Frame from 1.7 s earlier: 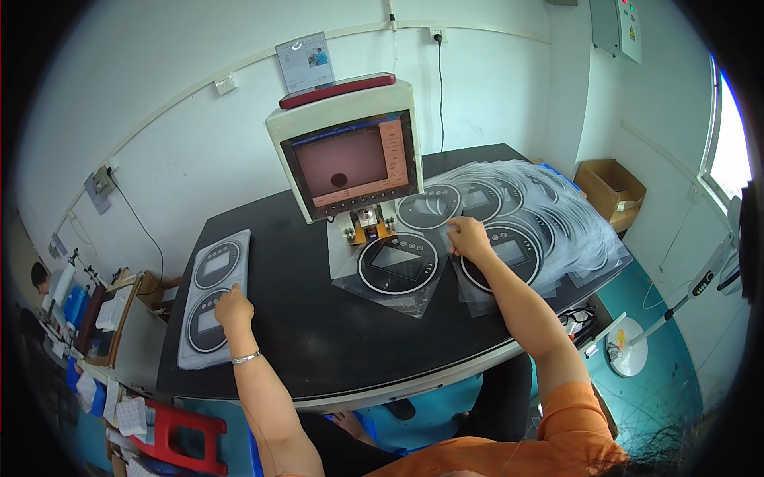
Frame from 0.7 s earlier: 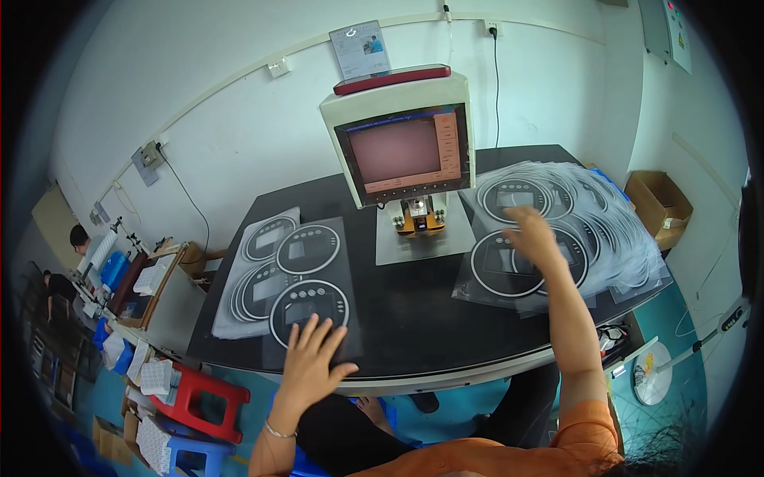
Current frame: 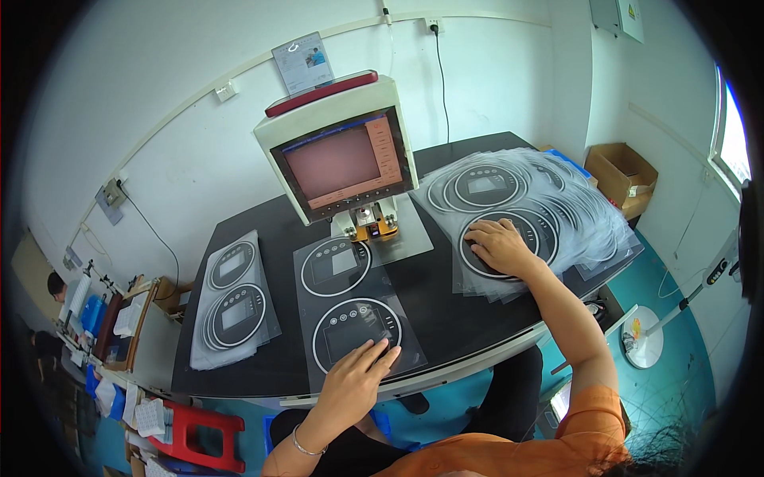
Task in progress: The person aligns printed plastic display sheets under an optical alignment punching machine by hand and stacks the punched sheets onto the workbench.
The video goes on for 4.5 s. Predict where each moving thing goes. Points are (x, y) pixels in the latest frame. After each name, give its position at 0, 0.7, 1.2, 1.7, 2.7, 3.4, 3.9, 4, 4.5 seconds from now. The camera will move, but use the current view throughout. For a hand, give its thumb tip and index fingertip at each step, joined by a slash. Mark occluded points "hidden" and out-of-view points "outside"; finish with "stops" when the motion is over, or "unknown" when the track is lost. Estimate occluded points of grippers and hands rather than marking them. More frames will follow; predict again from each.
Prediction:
clear plastic sheet with two black printed dials: (345, 298) (356, 294) (356, 291) (334, 249) (333, 247) (422, 279) stops
left hand: (384, 371)/(397, 349) (402, 369)/(410, 345) (395, 362)/(407, 338) (392, 283)/(388, 265) (395, 282)/(392, 262) (349, 347)/(342, 315) (281, 333)/(266, 308) (281, 336)/(268, 310) (258, 310)/(259, 300)
right hand: (475, 247)/(470, 238) (475, 246)/(470, 237) (476, 247)/(470, 237) (475, 247)/(470, 237) (453, 260)/(446, 245) (455, 248)/(454, 235) (449, 248)/(448, 235) (450, 248)/(449, 236) (452, 255)/(449, 242)

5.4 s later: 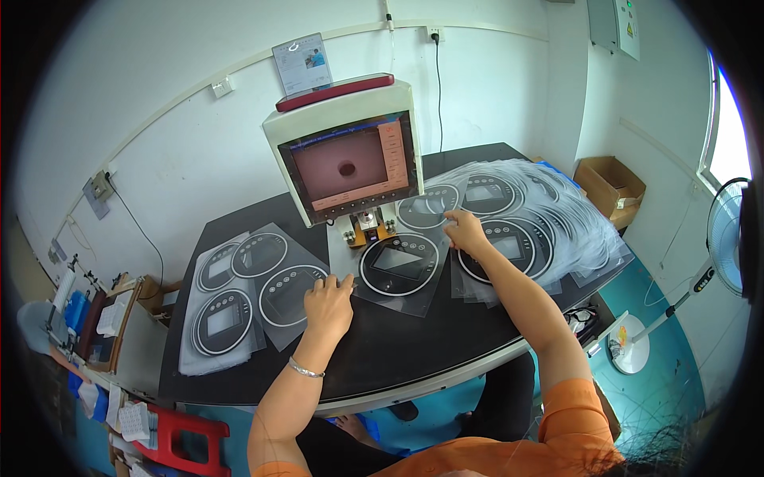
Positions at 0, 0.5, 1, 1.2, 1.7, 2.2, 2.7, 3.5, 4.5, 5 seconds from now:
clear plastic sheet with two black printed dials: (413, 234) (414, 233) (460, 223) (455, 225) (468, 216) stops
clear plastic sheet with two black printed dials: (276, 272) (276, 272) (324, 280) (332, 289) (352, 291) (355, 296) (351, 296) (328, 250) (373, 270) (414, 281)
left hand: (348, 290)/(349, 277) (339, 293)/(342, 275) (381, 337)/(393, 312) (387, 352)/(399, 325) (402, 366)/(414, 340) (406, 370)/(420, 343) (410, 367)/(418, 339) (400, 279)/(393, 259) (451, 302)/(444, 288) (434, 306)/(417, 289)
right hand: (446, 226)/(443, 214) (435, 241)/(439, 217) (492, 219)/(489, 202) (451, 251)/(450, 231) (465, 246)/(461, 229) (466, 246)/(463, 228) (470, 246)/(468, 228) (467, 246)/(465, 228) (438, 235)/(437, 236) (453, 253)/(450, 238)

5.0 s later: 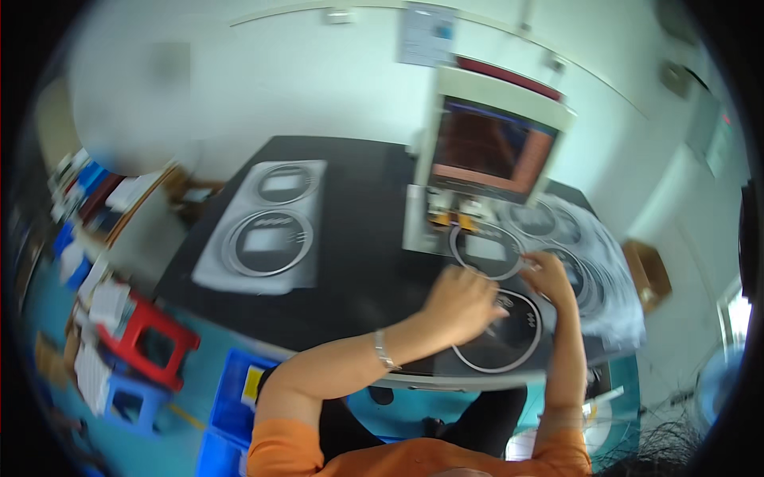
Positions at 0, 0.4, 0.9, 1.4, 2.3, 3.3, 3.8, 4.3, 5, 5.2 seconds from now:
clear plastic sheet with two black printed dials: (491, 284) (503, 286) (503, 284) (507, 243) (508, 241) (555, 257) stops
clear plastic sheet with two black printed dials: (278, 209) (278, 209) (278, 209) (278, 209) (278, 209) (299, 220) (415, 266) (426, 271) (427, 263) (416, 226)
left hand: (502, 315)/(492, 292) (476, 305)/(471, 282) (479, 300)/(475, 281) (478, 301)/(468, 280) (403, 286)/(399, 245) (336, 248)/(338, 246) (447, 359)/(463, 338) (454, 367)/(472, 347) (449, 353)/(473, 332) (449, 296)/(471, 276)
right hand: (523, 273)/(524, 258) (527, 278)/(528, 264) (529, 277)/(527, 264) (527, 249)/(527, 241) (524, 259)/(534, 245) (515, 267)/(516, 249) (516, 272)/(516, 259) (517, 274)/(518, 261) (514, 278)/(518, 264) (515, 281)/(522, 264)

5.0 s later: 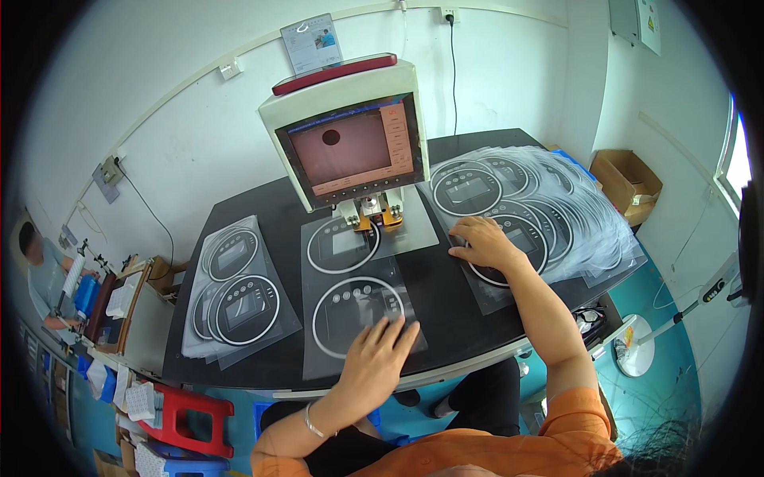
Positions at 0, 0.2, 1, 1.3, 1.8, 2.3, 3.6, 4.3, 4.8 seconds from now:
clear plastic sheet with two black printed dials: (351, 275) (336, 243) (336, 231) (326, 232) (402, 270) (418, 273) (420, 266) (418, 223) (418, 223)
clear plastic sheet with two black printed dials: (239, 278) (239, 278) (239, 278) (239, 278) (239, 278) (239, 278) (253, 297) (261, 311) (280, 306)
left hand: (397, 351)/(413, 325) (387, 296)/(400, 269) (403, 271)/(396, 246) (398, 264)/(394, 246) (436, 334)/(437, 304) (418, 305)/(406, 279) (332, 380)/(312, 350) (318, 388)/(310, 360) (341, 360)/(341, 338)
right hand: (454, 251)/(454, 234) (457, 253)/(459, 232) (460, 237)/(457, 217) (438, 244)/(435, 233) (434, 244)/(436, 231) (458, 245)/(457, 234) (460, 244)/(452, 234) (461, 216)/(458, 206) (450, 218)/(458, 204)

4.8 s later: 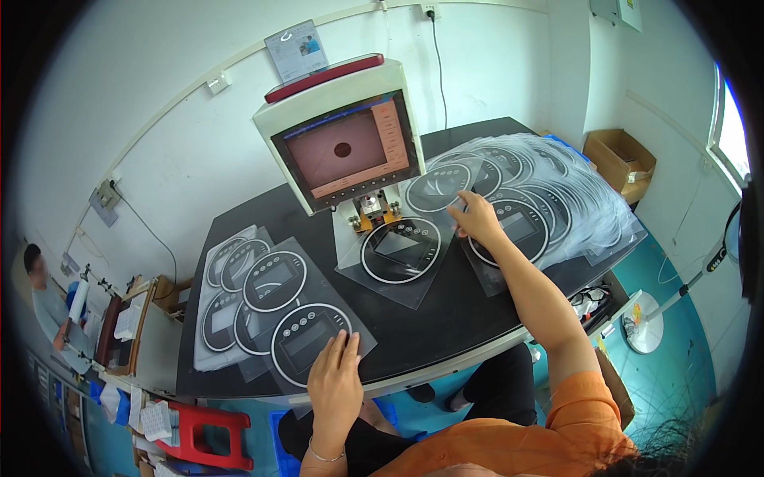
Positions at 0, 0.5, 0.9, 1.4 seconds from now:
clear plastic sheet with two black printed dials: (420, 216) (460, 205) (487, 209) (483, 213)
clear plastic sheet with two black printed dials: (291, 309) (328, 299) (348, 300) (361, 284)
clear plastic sheet with two black printed dials: (255, 292) (273, 285) (297, 276) (311, 262)
left hand: (356, 357)/(354, 336) (392, 358)/(398, 336) (390, 368)/(410, 344) (406, 355)/(425, 331)
right hand: (451, 209)/(458, 195) (497, 200)/(489, 185) (502, 202)/(498, 191) (467, 227)/(468, 213)

